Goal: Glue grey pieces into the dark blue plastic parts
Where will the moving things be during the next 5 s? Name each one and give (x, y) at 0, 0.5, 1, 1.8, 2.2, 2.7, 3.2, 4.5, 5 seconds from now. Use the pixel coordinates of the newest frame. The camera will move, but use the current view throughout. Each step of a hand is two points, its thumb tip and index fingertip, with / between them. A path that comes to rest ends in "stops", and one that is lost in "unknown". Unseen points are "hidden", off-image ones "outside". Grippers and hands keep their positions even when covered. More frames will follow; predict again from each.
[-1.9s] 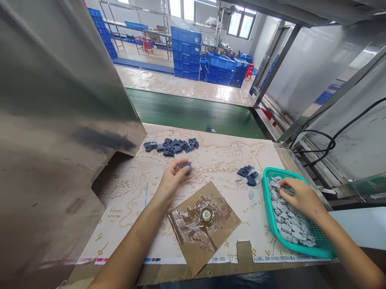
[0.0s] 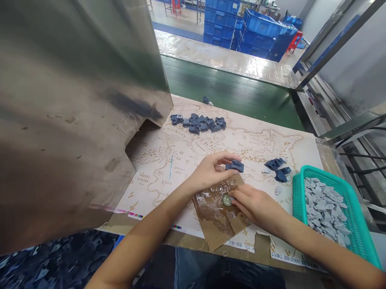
dark blue plastic part: (235, 166) (237, 167) (234, 156) (248, 165) (245, 163) (251, 168) (251, 169) (253, 110) (253, 110)
small grey piece: (231, 197) (249, 186) (268, 169) (266, 172) (275, 172) (268, 173) (265, 172) (259, 113) (259, 113)
left hand: (237, 172)/(242, 162) (238, 175)/(242, 165) (239, 160)/(233, 151) (249, 169)/(236, 162) (243, 170)/(237, 160) (245, 178)/(244, 169) (250, 178)/(247, 170) (203, 142)/(205, 133) (218, 150)/(214, 142)
right hand: (232, 198)/(230, 202) (247, 188)/(241, 190) (260, 173)/(256, 167) (256, 177)/(252, 176) (261, 182)/(259, 177) (255, 184)/(252, 179) (258, 183)/(252, 182) (320, 205)/(319, 198) (326, 219)/(319, 211)

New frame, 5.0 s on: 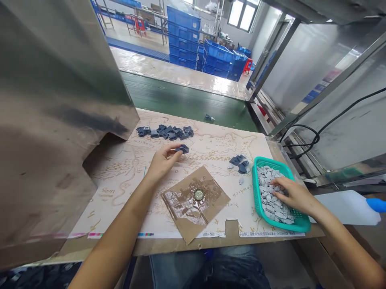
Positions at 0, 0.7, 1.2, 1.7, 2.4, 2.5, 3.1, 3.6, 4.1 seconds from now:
dark blue plastic part: (183, 149) (188, 151) (185, 150) (181, 151) (178, 149) (178, 149) (181, 148) (190, 153) (192, 155)
small grey piece: hidden (263, 182) (225, 180) (203, 173) (188, 182) (187, 182) (195, 163) (209, 151) (203, 155)
left hand: (183, 150)/(180, 145) (192, 155)/(184, 150) (193, 153)/(186, 150) (193, 155)/(187, 152) (193, 159)/(193, 151) (192, 158)/(194, 152) (191, 157)/(192, 154) (200, 167)/(202, 167) (203, 168)/(205, 167)
right hand: (273, 191)/(269, 187) (261, 184)/(259, 180) (229, 180)/(226, 182) (210, 179)/(210, 178) (200, 191)/(201, 196) (199, 190)/(201, 196) (203, 173)/(203, 174) (214, 158)/(212, 156) (212, 163)/(208, 162)

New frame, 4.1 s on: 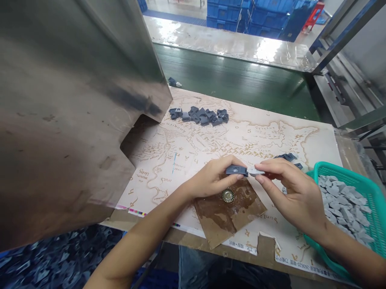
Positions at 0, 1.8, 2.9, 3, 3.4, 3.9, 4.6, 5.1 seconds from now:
dark blue plastic part: (236, 170) (275, 92) (245, 80) stops
small grey piece: (255, 172) (280, 92) (249, 85) stops
pile of dark blue plastic parts: (204, 116) (204, 116) (213, 140) (216, 141) (205, 138) stops
dark blue plastic part: hidden hidden hidden hidden hidden (226, 146) (214, 149) (218, 148)
small grey piece: hidden hidden hidden hidden hidden hidden (355, 209) (325, 210)
left hand: (241, 175)/(244, 174) (192, 132)/(185, 119) (198, 131)/(195, 122) (204, 133)/(202, 122) (224, 150)/(228, 139) (233, 152)/(229, 147) (217, 150)/(217, 146) (227, 151)/(226, 148)
right hand: (257, 173)/(251, 170) (266, 83)/(267, 91) (225, 146)/(218, 131) (229, 148)/(222, 140) (225, 144)/(222, 144) unknown

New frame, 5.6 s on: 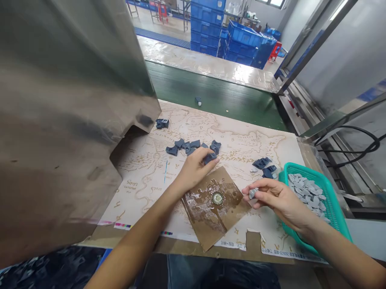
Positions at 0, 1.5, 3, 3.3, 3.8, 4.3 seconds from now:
dark blue plastic part: (209, 158) (214, 157) (214, 159) (215, 161) (223, 171) (224, 172)
small grey piece: (253, 193) (219, 195) (218, 193) (217, 193) (237, 174) (236, 174)
left hand: (216, 158)/(215, 159) (214, 162)/(220, 157) (218, 161)/(217, 158) (219, 163)/(219, 160) (228, 176)/(229, 172) (229, 178)/(231, 174)
right hand: (252, 192)/(248, 190) (217, 193)/(227, 200) (218, 191)/(227, 198) (218, 191)/(227, 198) (241, 169)/(244, 175) (237, 173)/(241, 179)

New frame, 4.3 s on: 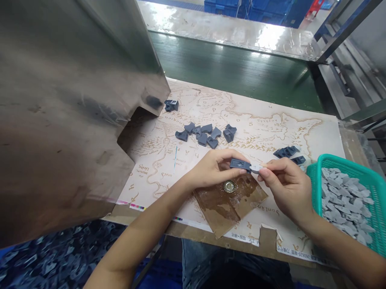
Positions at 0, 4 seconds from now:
dark blue plastic part: (240, 165) (217, 66)
small grey piece: (256, 169) (220, 72)
left hand: (246, 172)/(249, 167) (225, 141)/(228, 133)
right hand: (258, 167)/(262, 174) (256, 170)/(253, 157)

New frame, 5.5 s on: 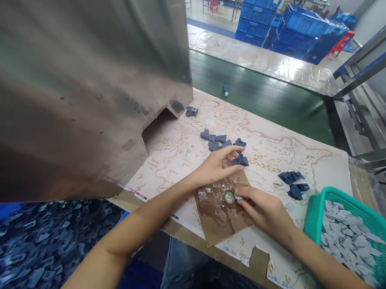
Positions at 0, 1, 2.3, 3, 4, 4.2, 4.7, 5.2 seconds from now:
dark blue plastic part: (239, 161) (240, 161) (237, 168) (245, 176) (245, 182) (244, 185) (245, 183) (260, 157)
small grey piece: (239, 197) (234, 194) (233, 193) (262, 180) (260, 186) (258, 188) (257, 187) (270, 155)
left hand: (242, 166)/(245, 153) (236, 164)/(246, 156) (242, 170)/(245, 158) (250, 182)/(254, 176) (255, 186)/(252, 191) (253, 188)/(251, 193) (255, 187)/(252, 192) (232, 149)/(231, 143)
right hand: (242, 198)/(232, 196) (248, 195)/(234, 194) (244, 197)/(232, 198) (268, 182)/(263, 180) (269, 193)/(258, 191) (267, 198)/(253, 195) (268, 194)/(252, 191) (274, 152)/(267, 152)

